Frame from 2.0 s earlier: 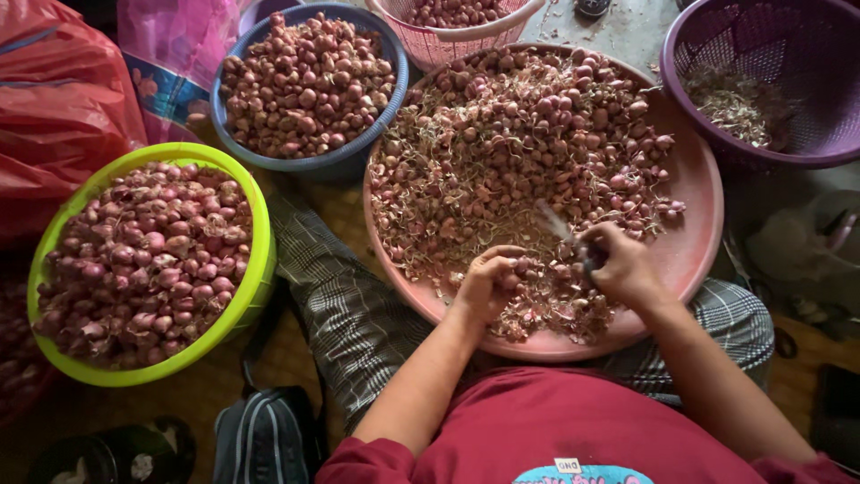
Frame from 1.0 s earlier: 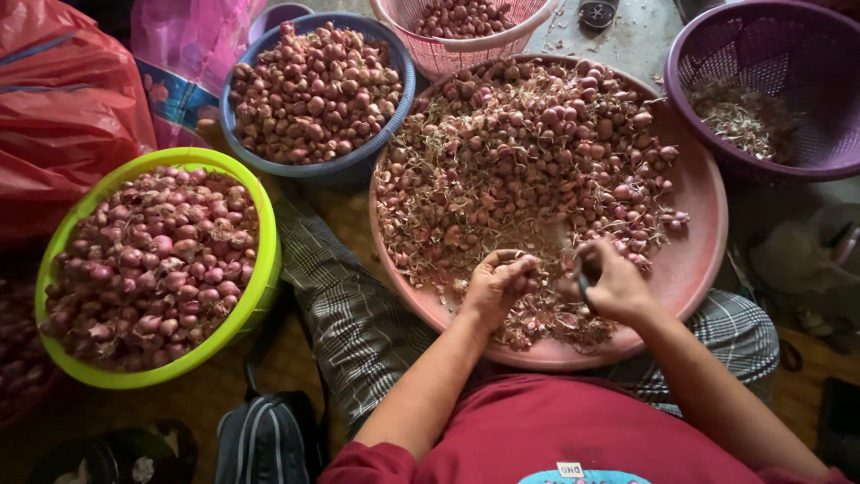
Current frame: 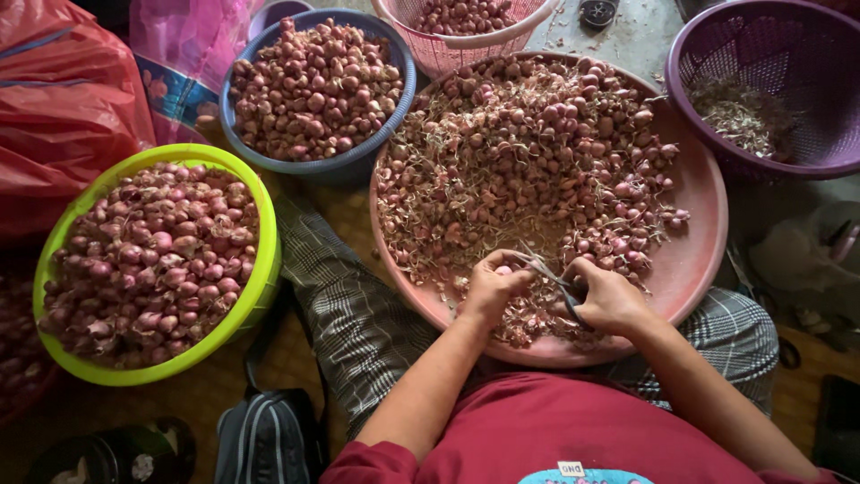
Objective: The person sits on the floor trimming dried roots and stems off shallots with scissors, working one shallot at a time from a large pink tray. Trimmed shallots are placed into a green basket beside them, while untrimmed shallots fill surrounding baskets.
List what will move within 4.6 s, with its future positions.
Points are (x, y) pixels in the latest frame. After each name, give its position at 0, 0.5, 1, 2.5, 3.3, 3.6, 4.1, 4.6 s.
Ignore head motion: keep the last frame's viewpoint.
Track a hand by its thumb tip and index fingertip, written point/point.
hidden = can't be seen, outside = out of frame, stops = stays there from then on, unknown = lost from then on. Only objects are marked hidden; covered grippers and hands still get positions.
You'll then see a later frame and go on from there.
scissors with dark handles: (556, 281) (566, 280) (610, 264) (565, 280) hidden hidden (548, 253) (568, 260)
small handful of shallots: (507, 272) (509, 272) outside hidden hidden hidden hidden hidden
left hand: (532, 270)/(527, 259) (522, 267)/(521, 256) (502, 36)/(451, 31) (531, 263)/(525, 258) (533, 260)/(532, 253) (542, 245)/(538, 239) (536, 267)/(531, 261) (523, 248)/(522, 242)
right hand: (554, 311)/(569, 282) (557, 303)/(566, 286) (585, 259)/(598, 238) (555, 306)/(568, 282) (528, 271)/(536, 245) (523, 261)/(533, 233) (529, 270)/(537, 241) (556, 291)/(576, 263)

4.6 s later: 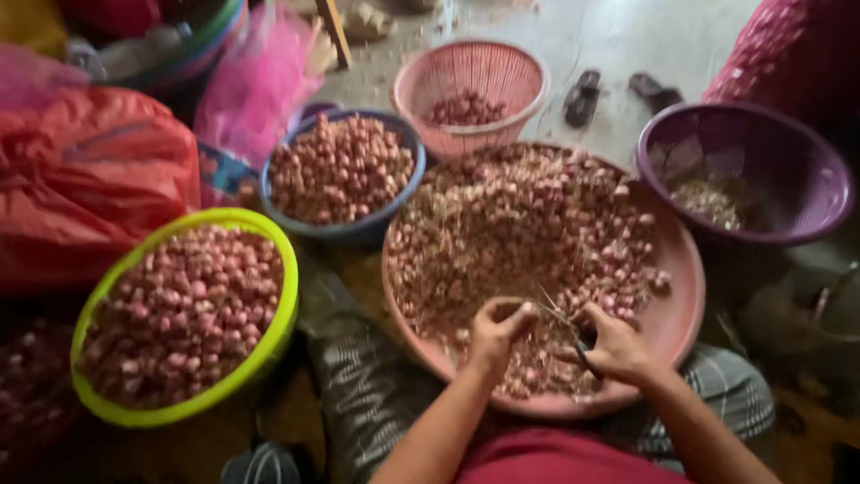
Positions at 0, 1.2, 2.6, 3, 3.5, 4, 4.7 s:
scissors with dark handles: (568, 324) (602, 324) (588, 323) (579, 340) (567, 331) (583, 317) (569, 325)
small handful of shallots: (521, 312) (535, 330) (547, 329) (541, 328) (525, 324) (537, 326) (535, 321)
left hand: (524, 311)/(523, 305) (547, 331)/(547, 329) (556, 327)/(555, 324) (556, 331)/(552, 323) (530, 316)/(534, 314) (550, 324)/(551, 320) (543, 317)/(541, 310)
right hand: (558, 354)/(576, 327) (588, 339)/(597, 312) (573, 343)/(587, 313) (575, 364)/(586, 350) (588, 348)/(584, 322) (584, 340)/(588, 314) (565, 361)/(581, 327)

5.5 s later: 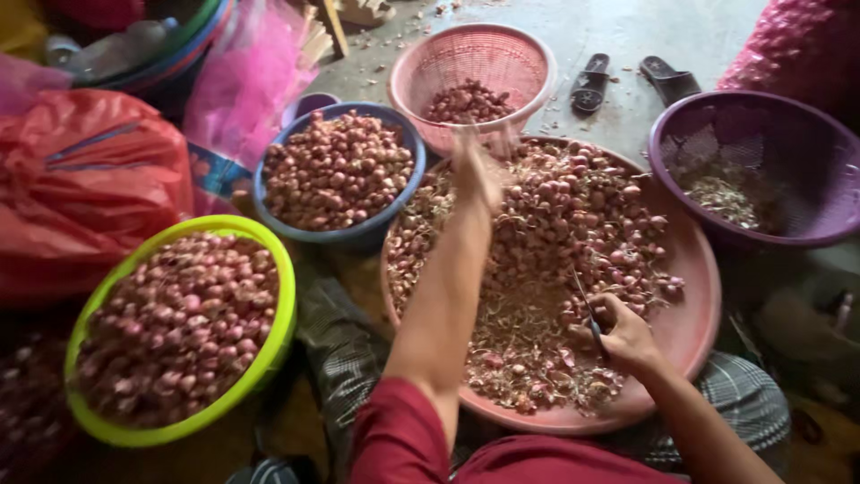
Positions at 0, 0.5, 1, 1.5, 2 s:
scissors with dark handles: (590, 312) (606, 296) (617, 312) (590, 320) (587, 344)
shallot with dried roots: hidden hidden (567, 311) (558, 317) (549, 320)
left hand: (481, 140)/(492, 145) (512, 273)/(512, 264) (573, 317)/(574, 304) (543, 317)/(543, 311) (546, 322)/(539, 310)
right hand: (574, 330)/(585, 307) (587, 296)/(604, 278) (597, 325)/(610, 302) (571, 332)/(585, 310) (575, 358)/(583, 345)

